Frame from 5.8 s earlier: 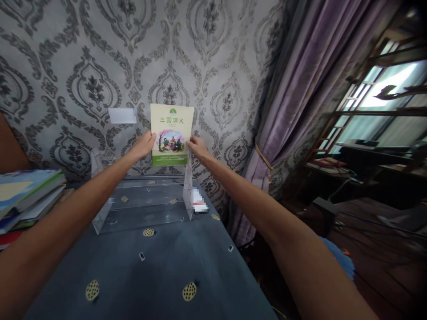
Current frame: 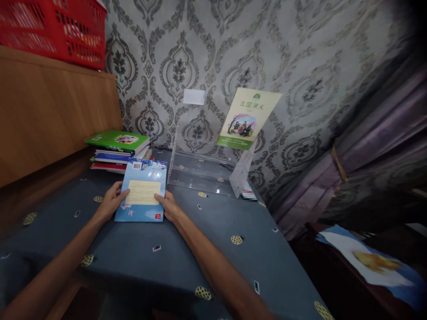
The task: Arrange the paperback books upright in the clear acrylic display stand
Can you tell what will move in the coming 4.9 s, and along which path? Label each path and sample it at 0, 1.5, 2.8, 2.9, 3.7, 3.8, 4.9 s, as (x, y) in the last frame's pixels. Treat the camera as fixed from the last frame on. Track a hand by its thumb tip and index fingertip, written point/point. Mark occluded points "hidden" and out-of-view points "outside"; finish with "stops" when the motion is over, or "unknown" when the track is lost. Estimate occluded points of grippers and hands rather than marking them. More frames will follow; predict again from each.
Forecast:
blue Andersen fairy tales paperback: (143, 190) (196, 211) (190, 218) (191, 218) (199, 228) stops
left hand: (134, 189)/(129, 184) (184, 235)/(194, 229) (176, 202)/(178, 197) (177, 210)/(178, 198) (183, 202)/(185, 203) (186, 203)/(185, 203) (186, 206)/(185, 204)
right hand: (151, 195)/(152, 190) (214, 188)/(205, 191) (199, 214)/(200, 204) (201, 213)/(201, 203) (220, 242)/(223, 247) (220, 231)/(220, 236) (214, 206)/(207, 197)

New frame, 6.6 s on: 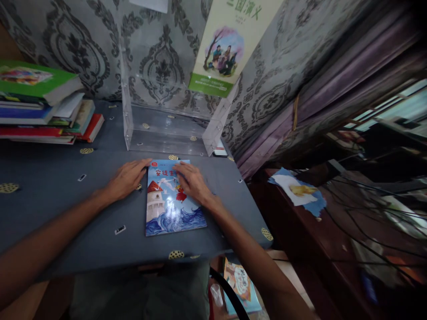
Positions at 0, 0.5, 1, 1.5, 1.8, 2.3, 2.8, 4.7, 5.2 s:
blue Andersen fairy tales paperback: (172, 195) (171, 193) (172, 194) (173, 191) (172, 193) (172, 193) (173, 195) (165, 183) (162, 184)
left hand: (145, 170)/(153, 162) (142, 170)/(151, 159) (143, 170)/(151, 161) (144, 170)/(151, 162) (148, 173)/(152, 163) (149, 174)/(152, 165) (148, 178)/(153, 172) unknown
right hand: (178, 176)/(170, 170) (153, 199)/(144, 195) (180, 186)/(170, 176) (198, 205)/(199, 183) (203, 224)/(204, 202) (158, 248)/(160, 220) (189, 176)/(185, 168) (185, 162)/(178, 157) (184, 162)/(177, 158)

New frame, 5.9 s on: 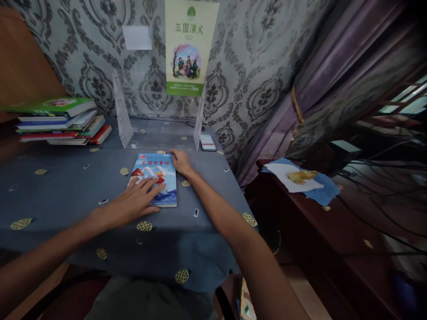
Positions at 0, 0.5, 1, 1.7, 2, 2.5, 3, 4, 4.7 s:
blue Andersen fairy tales paperback: (153, 177) (150, 178) (152, 177) (151, 178) (148, 173) (150, 168) (149, 169) (150, 170) (150, 183)
left hand: (161, 207)/(166, 185) (132, 200)/(144, 185) (151, 160)/(155, 157) (154, 162)/(158, 160) (155, 159)/(161, 158) (158, 161)/(161, 160) (157, 161)/(161, 159) (156, 161)/(156, 159) (150, 158)/(148, 156)
right hand: (173, 157)/(167, 152) (178, 155)/(176, 155) (172, 153)/(165, 147) (183, 180)/(178, 172) (178, 183)/(174, 173) (173, 162)/(169, 159) (176, 173)/(172, 166) (181, 177)/(176, 173) (181, 166)/(177, 164)

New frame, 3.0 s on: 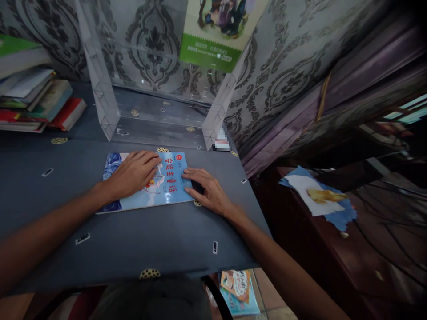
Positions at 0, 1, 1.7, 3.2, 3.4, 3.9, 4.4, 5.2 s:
blue Andersen fairy tales paperback: (147, 180) (147, 181) (147, 196) (151, 194) stops
left hand: (158, 168)/(162, 163) (155, 167)/(155, 162) (146, 161)/(142, 155) (142, 162)/(141, 152) (143, 161)/(142, 151) (156, 161)/(158, 159) (180, 192)/(185, 186) (164, 255)/(175, 237)
right hand: (185, 189)/(180, 177) (191, 193)/(184, 186) (189, 173)/(182, 169) (195, 171)/(183, 160) (195, 170)/(181, 160) (197, 171)/(181, 163) stops

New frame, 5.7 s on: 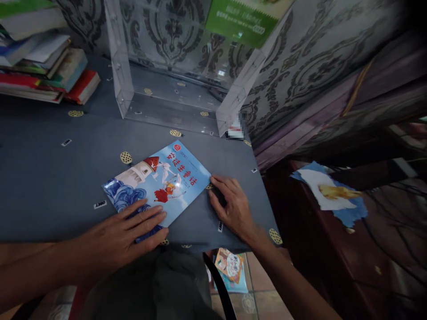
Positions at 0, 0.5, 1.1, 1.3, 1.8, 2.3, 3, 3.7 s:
blue Andersen fairy tales paperback: (159, 187) (160, 196) (163, 148) (167, 147) (166, 154) stops
left hand: (145, 246)/(166, 234) (122, 236)/(153, 233) (120, 115)/(126, 125) (140, 108)/(136, 111) (147, 135)/(140, 125) (181, 180)/(189, 165) (182, 183)/(189, 164) (143, 140)/(145, 128)
right hand: (210, 192)/(204, 179) (206, 225)/(207, 205) (207, 158)/(206, 157) (205, 140)/(203, 146) (194, 146)/(201, 155) (198, 149)/(203, 151) (182, 145)/(180, 135) (186, 145)/(185, 134)

